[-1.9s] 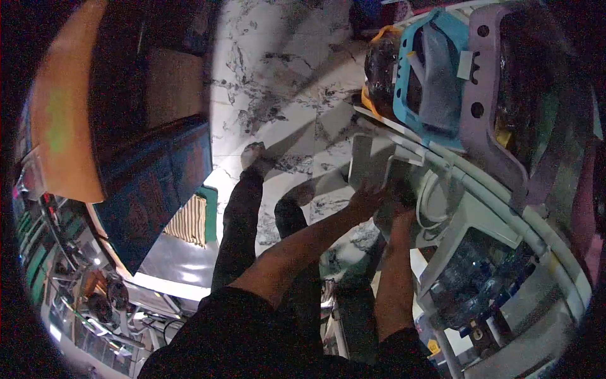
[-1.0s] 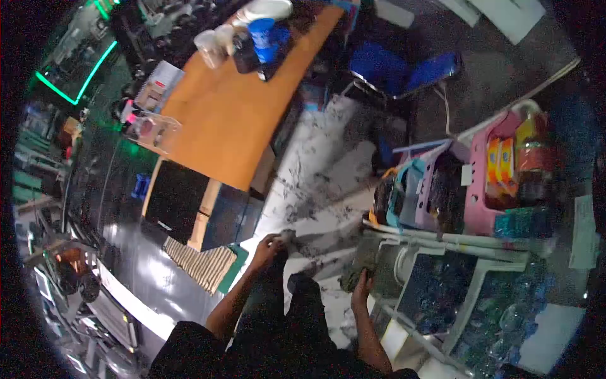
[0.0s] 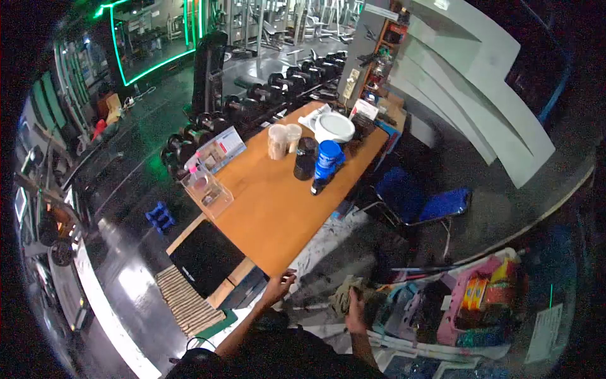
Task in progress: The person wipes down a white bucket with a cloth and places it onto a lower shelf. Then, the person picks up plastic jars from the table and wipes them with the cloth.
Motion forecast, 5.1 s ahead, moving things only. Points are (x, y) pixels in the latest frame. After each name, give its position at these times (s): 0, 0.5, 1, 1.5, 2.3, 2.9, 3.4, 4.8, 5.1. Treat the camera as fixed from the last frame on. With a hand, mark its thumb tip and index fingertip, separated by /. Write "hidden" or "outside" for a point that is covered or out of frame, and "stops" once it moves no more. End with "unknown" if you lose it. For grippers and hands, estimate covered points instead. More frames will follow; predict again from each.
olive green cloth: (346, 296) (321, 247) (304, 185) (314, 190) (293, 228) (252, 207) (254, 207) (278, 211) (285, 205)
clear plastic jar with yellow label and brown sachets: (277, 141) (277, 141) (277, 141) (278, 139) (264, 226) (265, 236) (265, 231) (267, 227) (267, 226)
left hand: (293, 277)/(294, 272) (281, 237)/(281, 234) (283, 154)/(267, 140) (288, 137)/(270, 125) (270, 231)/(248, 207) (274, 237)/(260, 223) (273, 229)/(256, 216) stops
right hand: (352, 289)/(351, 288) (328, 238)/(330, 242) (307, 179)/(302, 178) (316, 183)/(312, 184) (297, 220)/(295, 215) (253, 216)/(244, 209) (261, 210)/(250, 196) (277, 207)/(283, 202) (284, 201)/(287, 198)

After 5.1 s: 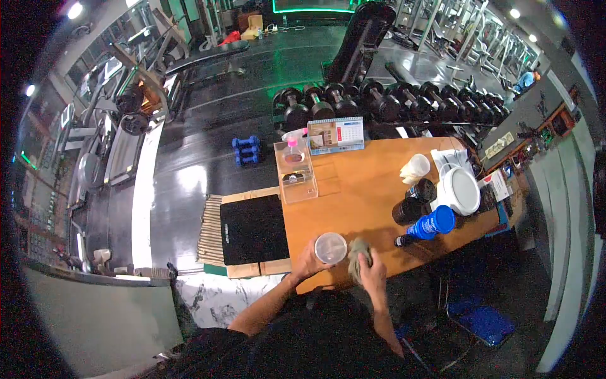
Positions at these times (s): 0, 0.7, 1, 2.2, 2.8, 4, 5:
olive green cloth: (358, 258) (320, 231) (331, 274) (375, 244) hidden (313, 259) (350, 228)
clear plastic jar with yellow label and brown sachets: (329, 250) (328, 249) (329, 250) (318, 238) (366, 235) (300, 219) (300, 237)
left hand: (335, 265)/(322, 236) (330, 266)/(324, 241) (332, 263)/(323, 236) (297, 230)/(320, 226) (340, 262)/(326, 223) (286, 238)/(281, 207) (270, 243)/(292, 234)
right hand: (360, 254)/(367, 250) (313, 255)/(308, 251) (343, 275)/(334, 265) (368, 250)/(380, 242) (378, 231)/(362, 215) (323, 277)/(314, 264) (346, 240)/(350, 218)

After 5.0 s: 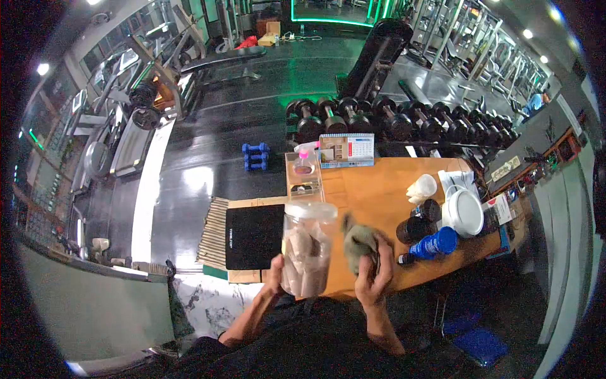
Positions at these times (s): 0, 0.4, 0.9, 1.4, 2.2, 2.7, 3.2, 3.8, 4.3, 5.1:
olive green cloth: (359, 245) (314, 269) (299, 290) (335, 227) (340, 253) (304, 276) (312, 281) (311, 274) (324, 269) (333, 260)
clear plastic jar with yellow label and brown sachets: (307, 249) (305, 241) (300, 236) (311, 241) (315, 241) (307, 237) (309, 246) (310, 242) (301, 244) (301, 242)
left hand: (277, 253)/(298, 245) (273, 247)/(297, 244) (270, 238)/(299, 238) (294, 248)/(314, 242) (297, 247)/(317, 244) (278, 243)/(305, 242) (283, 240)/(307, 238) (282, 236)/(308, 236) (275, 236)/(305, 236) (272, 236)/(300, 234)
right hand: (354, 257)/(359, 236) (315, 281)/(310, 271) (312, 300)/(299, 288) (322, 239)/(343, 212) (342, 266)/(348, 242) (312, 287)/(298, 279) (321, 290)/(311, 281) (320, 288)/(306, 278) (329, 276)/(326, 261) (330, 268)/(333, 251)

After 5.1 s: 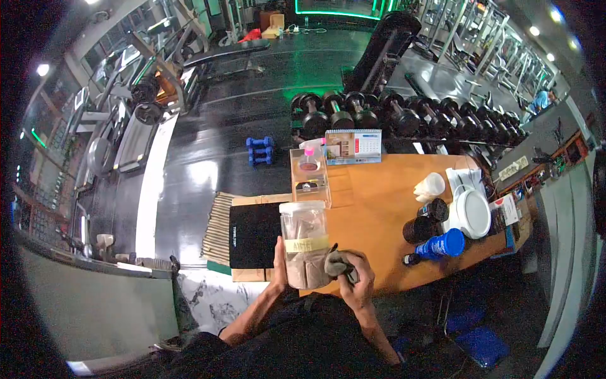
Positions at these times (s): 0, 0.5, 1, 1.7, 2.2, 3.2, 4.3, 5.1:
olive green cloth: (339, 266) (342, 269) (342, 233) (370, 245) (367, 251) (352, 231) (361, 227) (347, 265)
clear plastic jar with yellow label and brown sachets: (306, 244) (309, 243) (335, 264) (337, 261) (318, 260) (314, 241) (315, 242) (309, 229)
left hand: (276, 239)/(305, 236) (283, 236)/(312, 232) (318, 246)/(331, 246) (314, 246)/(338, 250) (286, 241)/(327, 246) (311, 272)/(302, 236) (285, 263)/(301, 244) (272, 240)/(301, 231)
right hand: (336, 274)/(339, 257) (343, 274)/(345, 259) (353, 253)/(339, 233) (375, 262)/(365, 251) (373, 255)/(378, 240) (345, 240)/(358, 225) (361, 223)/(360, 210) (346, 278)/(351, 261)

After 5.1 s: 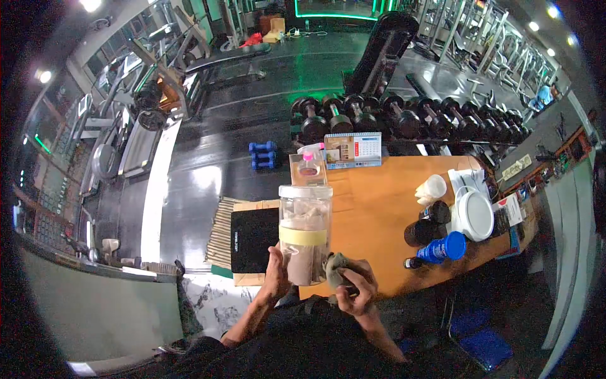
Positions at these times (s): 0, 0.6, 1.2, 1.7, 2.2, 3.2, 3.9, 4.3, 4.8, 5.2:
olive green cloth: (339, 271) (382, 239) (385, 252) (350, 281) (330, 291) (318, 270) (341, 281) (339, 252) (319, 288) (310, 276)
clear plastic jar with yellow label and brown sachets: (304, 235) (332, 248) (328, 251) (301, 254) (308, 257) (304, 272) (306, 254) (286, 225) (275, 245) (265, 229)
left hand: (266, 246)/(296, 237) (294, 247)/(325, 250) (305, 267)/(315, 244) (264, 264)/(294, 258) (276, 261)/(300, 258) (304, 302)/(299, 258) (307, 285)/(299, 246) (292, 255)/(286, 234) (301, 281)/(295, 259) (265, 256)/(279, 251)
right hand: (339, 284)/(343, 267) (379, 253)/(398, 232) (387, 261)/(400, 243) (347, 290)/(359, 275) (327, 304)/(328, 300) (331, 286)/(315, 271) (350, 280)/(341, 272) (348, 253)/(345, 239) (324, 268)/(313, 262) (312, 276)/(312, 264)

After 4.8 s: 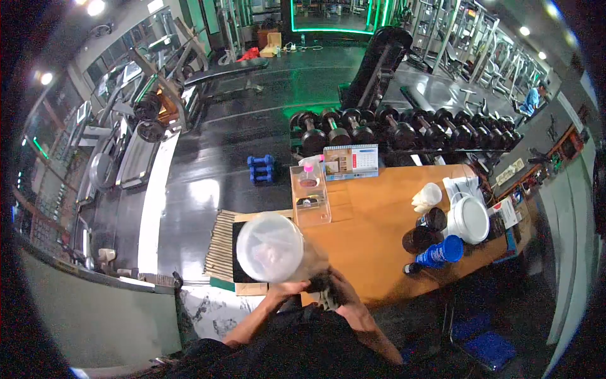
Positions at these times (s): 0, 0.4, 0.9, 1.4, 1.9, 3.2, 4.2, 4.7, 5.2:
olive green cloth: (325, 291) (316, 279) (323, 266) (330, 262) (336, 265) (360, 281) outside outside outside
clear plastic jar with yellow label and brown sachets: (281, 251) (269, 237) (278, 226) (289, 223) (294, 227) (320, 263) (293, 356) outside outside
left hand: (307, 285)/(300, 265) (270, 263)/(283, 258) (265, 250)/(295, 227) (266, 240)/(299, 224) (283, 240)/(313, 229) (287, 247)/(321, 253) (270, 363)/(296, 348) outside outside
right hand: (330, 271)/(318, 266) (318, 278)/(318, 267) (316, 276)/(319, 263) (322, 270)/(335, 254) (325, 270)/(332, 259) (360, 292)/(368, 276) outside outside outside

